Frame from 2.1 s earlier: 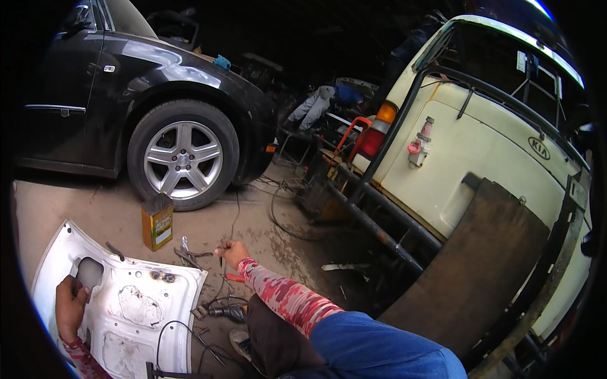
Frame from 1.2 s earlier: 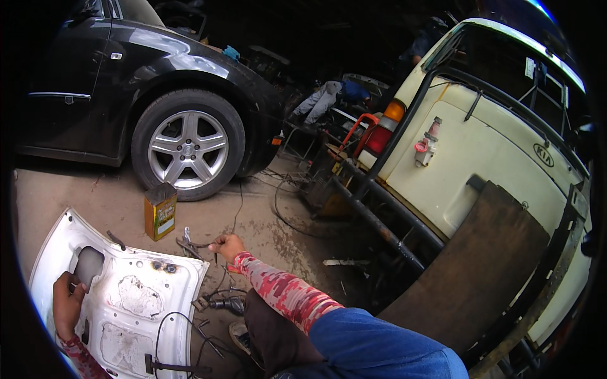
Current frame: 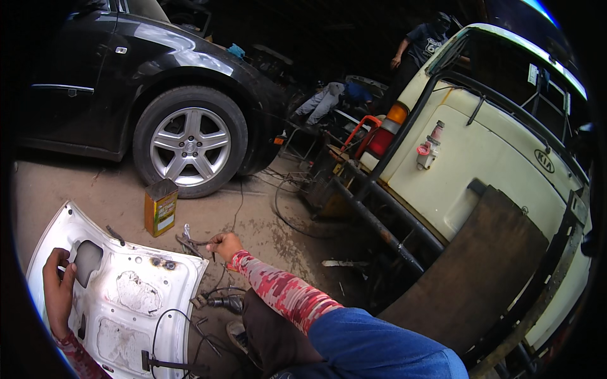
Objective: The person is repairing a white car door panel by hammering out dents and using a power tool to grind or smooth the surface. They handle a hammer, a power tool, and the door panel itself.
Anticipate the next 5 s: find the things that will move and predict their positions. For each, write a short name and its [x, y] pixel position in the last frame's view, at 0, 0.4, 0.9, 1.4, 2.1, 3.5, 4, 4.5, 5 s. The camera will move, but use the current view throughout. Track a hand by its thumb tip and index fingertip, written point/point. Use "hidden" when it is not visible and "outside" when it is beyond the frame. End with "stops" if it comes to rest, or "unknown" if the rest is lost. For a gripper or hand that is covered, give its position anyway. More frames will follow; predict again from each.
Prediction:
metal hammer with dark handle: [165, 364] [165, 364] [165, 364] [162, 370] [152, 333] [167, 325] [167, 323] [167, 324] [163, 273]
small metal punch: [212, 254] [195, 259] [170, 249] [173, 256] [175, 259] [169, 255] [169, 256] [169, 257] [166, 261]
left hand: [70, 269]/[65, 256] [69, 267]/[62, 259] [104, 291]/[97, 293] [172, 370]/outside [168, 346]/[165, 349] [181, 334]/[179, 338] [181, 332]/[179, 336] [181, 333]/[179, 337] [171, 289]/[164, 286]
right hand: [207, 248]/[210, 244] [191, 251]/[194, 248] [166, 242]/[166, 238] [171, 251]/[172, 250] [173, 253]/[173, 251] [169, 256]/[168, 254] [168, 257]/[168, 256] stops

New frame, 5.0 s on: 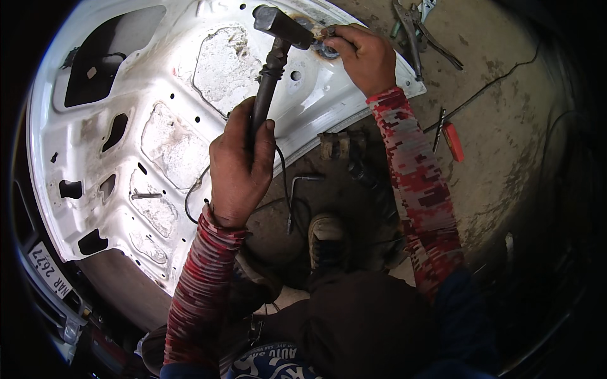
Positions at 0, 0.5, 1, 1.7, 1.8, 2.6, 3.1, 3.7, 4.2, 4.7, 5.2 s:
metal hammer with dark handle: [270, 76] [302, 48] [243, 86] [266, 150] stops
small metal punch: [325, 34] [330, 37] [339, 33] [351, 41] [353, 40] [342, 38] [342, 35] [343, 35] [338, 34] stops
left hand: [266, 124]/[259, 105] [291, 101]/[282, 58] [243, 136]/[230, 104] [265, 186]/[254, 161] [263, 187]/[253, 162] [265, 187]/[254, 162] [267, 185]/[257, 155] stops
right hand: [329, 40]/[331, 31] [330, 44]/[333, 38] [335, 39]/[336, 32] [354, 42]/[353, 36] [350, 44]/[351, 38] [342, 42]/[343, 36] [338, 38]/[342, 34] [342, 37]/[342, 31] [338, 38]/[340, 32] [331, 38]/[339, 34] [331, 37]/[338, 30]

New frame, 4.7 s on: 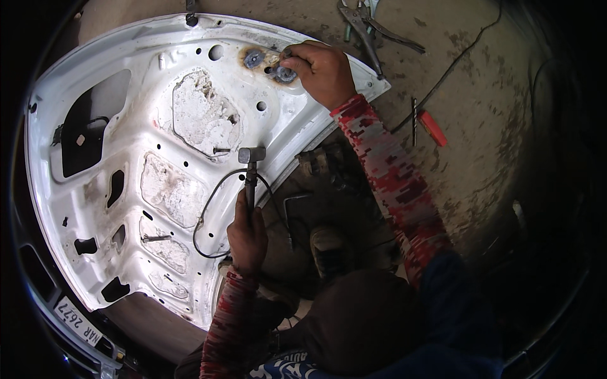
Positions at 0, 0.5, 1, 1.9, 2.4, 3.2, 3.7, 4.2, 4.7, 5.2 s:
small metal punch: [285, 55] [285, 55] [286, 54] [286, 54] [286, 54] [286, 54] [287, 54] [254, 36] stops

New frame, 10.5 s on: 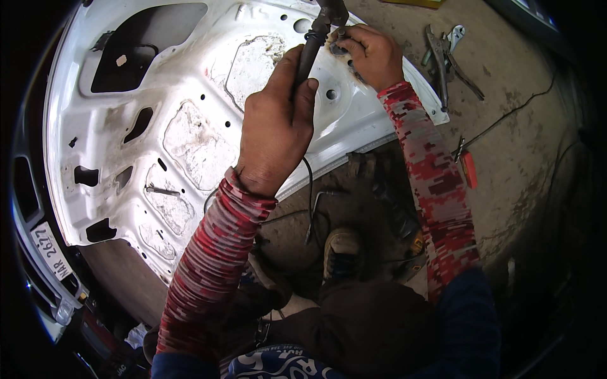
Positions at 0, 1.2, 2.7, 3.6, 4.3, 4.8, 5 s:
metal hammer with dark handle: [313, 45] [285, 169] [287, 175] stops
small metal punch: [340, 35] [348, 31] [368, 18] [346, 24] stops
left hand: [311, 77]/[302, 44] [281, 202]/[271, 177] [281, 208]/[275, 187] stops
right hand: [340, 42]/[339, 34] [346, 35]/[344, 30] [369, 27]/[362, 22] [342, 32]/[339, 26] stops

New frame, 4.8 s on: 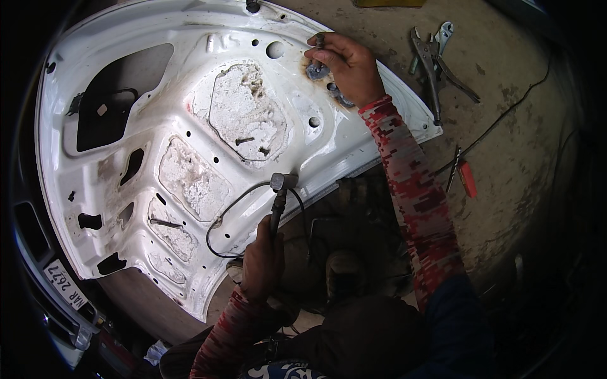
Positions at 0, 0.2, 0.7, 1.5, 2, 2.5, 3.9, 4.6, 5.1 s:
metal hammer with dark handle: [279, 204] [279, 204] [279, 204] [283, 82] [271, 83] [249, 157] [262, 155] [276, 74] [267, 106]
small metal punch: [319, 43] [319, 42] [309, 49] [314, 55] [317, 59] [328, 47] [321, 54] [314, 60] [317, 63]
left hand: [280, 236]/[270, 219] [279, 235]/[270, 218] [278, 236]/[270, 218] [279, 125]/[267, 88] [269, 125]/[255, 90] [255, 191]/[245, 170] [266, 194]/[255, 172] [274, 122]/[258, 83] [265, 158]/[252, 122]
right hand: [315, 52]/[311, 42] [315, 52]/[311, 43] [310, 61]/[306, 51] [314, 65]/[310, 56] [316, 65]/[310, 57] [325, 55]/[317, 50] [321, 61]/[316, 54] [316, 68]/[312, 60] [318, 69]/[315, 61]

